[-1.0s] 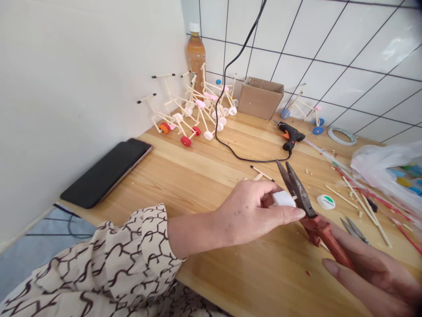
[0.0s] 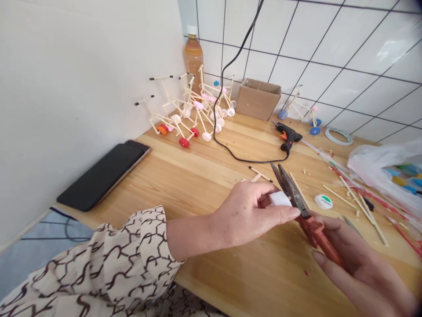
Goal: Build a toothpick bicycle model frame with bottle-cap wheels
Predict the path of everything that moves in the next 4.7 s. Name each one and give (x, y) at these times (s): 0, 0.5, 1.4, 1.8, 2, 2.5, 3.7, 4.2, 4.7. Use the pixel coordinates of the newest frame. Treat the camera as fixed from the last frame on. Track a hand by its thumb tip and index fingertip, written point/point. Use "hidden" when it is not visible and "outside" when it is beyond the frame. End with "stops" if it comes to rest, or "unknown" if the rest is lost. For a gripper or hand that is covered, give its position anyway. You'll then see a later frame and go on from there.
left hand: (301, 212)/(292, 211) (300, 212)/(295, 210) (299, 212)/(298, 216) (299, 213)/(298, 223) (299, 213)/(300, 220) (299, 212)/(297, 222) (295, 211)/(292, 214) (290, 211)/(290, 215) (291, 212)/(291, 212)
right hand: (309, 248)/(302, 225) (311, 251)/(310, 225) (313, 259)/(299, 226) (313, 263)/(307, 224) (317, 264)/(310, 226) (318, 262)/(309, 224) (312, 262)/(304, 226) (311, 261)/(306, 225) (305, 259)/(297, 222)

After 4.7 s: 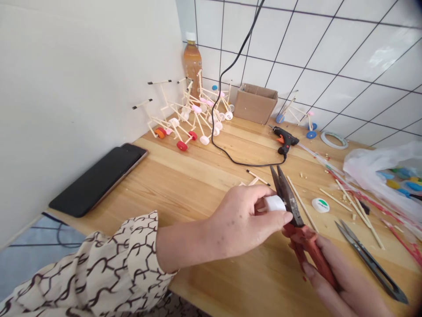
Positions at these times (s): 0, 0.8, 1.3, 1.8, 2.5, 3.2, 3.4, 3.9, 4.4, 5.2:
red-handled pliers: (298, 227) (313, 218) (307, 224) (312, 221) (312, 221) (312, 221) (312, 221) (312, 221) (305, 223) (310, 217)
white bottle-cap wheel on a stick axle: (275, 204) (279, 205) (286, 227) (298, 251) (302, 254) (304, 261) (306, 249) (305, 244) (308, 209) (287, 191)
left hand: (288, 217)/(288, 217) (290, 210)/(290, 205) (298, 242)/(299, 230) (305, 268)/(314, 237) (288, 248)/(288, 265) (285, 255)/(286, 273) (293, 247)/(293, 256) (320, 266)/(327, 240) (328, 220)/(301, 206) (296, 202)/(290, 186)
right hand: (303, 265)/(295, 227) (317, 241)/(309, 225) (311, 242)/(311, 236) (298, 271)/(296, 236) (302, 266)/(299, 246) (306, 273)/(303, 251) (304, 258)/(303, 238) (305, 258)/(304, 231) (309, 249)/(310, 242) (327, 259)/(306, 233)

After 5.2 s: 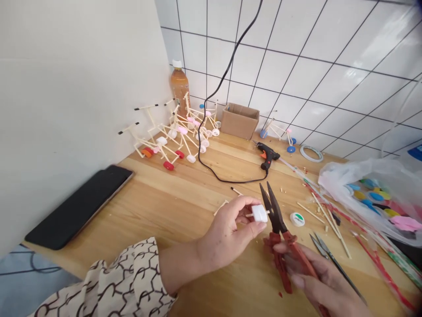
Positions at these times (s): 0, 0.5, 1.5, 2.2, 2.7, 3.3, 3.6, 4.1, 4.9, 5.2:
red-handled pliers: (282, 235) (281, 238) (280, 240) (280, 242) (280, 243) (282, 246) (283, 248) (283, 247) (291, 234) (294, 231)
white bottle-cap wheel on a stick axle: (259, 213) (261, 217) (262, 220) (262, 221) (262, 222) (265, 224) (266, 225) stops
left hand: (266, 225)/(262, 209) (269, 229)/(264, 212) (270, 227)/(267, 219) (271, 226)/(268, 222) (271, 229)/(268, 224) (272, 231)/(271, 225) (273, 232)/(272, 227) (272, 232)/(271, 225) (277, 236)/(271, 219) (274, 235)/(270, 218)
right hand: (294, 276)/(278, 251) (287, 284)/(272, 250) (284, 282)/(274, 250) (283, 278)/(274, 254) (283, 275)/(277, 255) (281, 276)/(273, 243) (285, 281)/(272, 244) (287, 279)/(274, 255) (286, 256)/(278, 251) (292, 248)/(293, 223)

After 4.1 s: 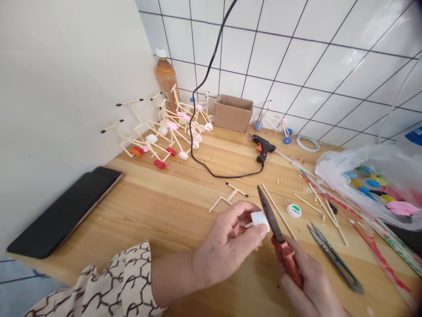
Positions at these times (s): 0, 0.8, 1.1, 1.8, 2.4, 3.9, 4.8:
red-handled pliers: (280, 240) (288, 227) (291, 224) (315, 208) (324, 212) stops
white bottle-cap wheel on a stick axle: (260, 220) (263, 221) (263, 220) (266, 227) (280, 247) (280, 265) (278, 254)
left hand: (267, 227)/(267, 220) (272, 231)/(266, 214) (269, 231)/(265, 213) (275, 242)/(267, 222) (276, 243)/(276, 243) (265, 264)/(265, 283) (274, 266)/(294, 244)
right hand: (285, 272)/(271, 249) (283, 250)/(275, 244) (289, 241)/(291, 216) (317, 218)/(323, 207) (277, 256)/(271, 235) (276, 277)/(266, 261) (274, 264)/(270, 244)

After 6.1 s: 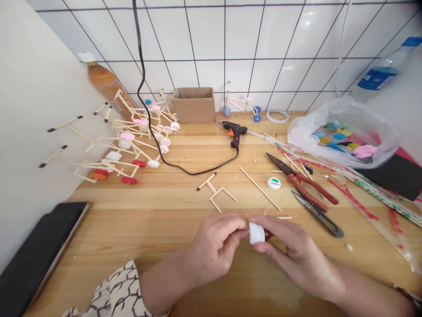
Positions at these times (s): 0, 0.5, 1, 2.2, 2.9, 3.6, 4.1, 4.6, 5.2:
white bottle-cap wheel on a stick axle: (256, 233) (255, 232) (239, 209) (233, 206) (240, 213) (243, 219) stops
black thread snips: (318, 215) (318, 215) (318, 215) (316, 211) (267, 220) (267, 224) (267, 225) (272, 221) (267, 226)
left hand: (245, 231)/(250, 244) (260, 245)/(267, 221) (245, 216)/(246, 202) (241, 217)/(237, 199) (247, 221)/(245, 207) (252, 228)/(247, 212) stops
right hand: (256, 246)/(246, 229) (254, 244)/(248, 227) (302, 180)/(301, 179) (306, 201)/(299, 215) (270, 227)/(258, 222) (269, 233)/(258, 225) (270, 233)/(261, 231) (272, 228)/(263, 222) (270, 234)/(258, 227)

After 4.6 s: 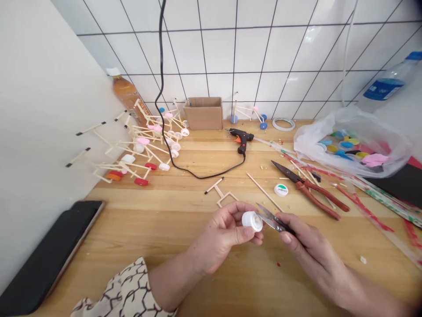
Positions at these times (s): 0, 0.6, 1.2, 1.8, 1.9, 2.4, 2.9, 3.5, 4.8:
white bottle-cap wheel on a stick axle: (252, 222) (253, 224) (254, 226) (255, 227) (255, 227) (255, 226) (252, 219) (256, 227) (263, 234)
black thread snips: (281, 225) (276, 230) (277, 233) (278, 232) (277, 232) (285, 231) (306, 197) (318, 222) (318, 222)
left hand: (260, 230)/(257, 215) (262, 233)/(258, 217) (263, 237)/(261, 220) (262, 238)/(259, 221) (262, 237)/(260, 221) (263, 235)/(261, 220) (259, 229)/(253, 213) (267, 240)/(265, 221) (267, 239)/(270, 229)
right hand: (281, 233)/(271, 226) (279, 239)/(266, 231) (278, 241)/(271, 239) (279, 242)/(272, 241) (280, 243)/(272, 241) (288, 238)/(274, 235) (303, 202)/(306, 205) (266, 242)/(256, 216) (266, 243)/(262, 230)

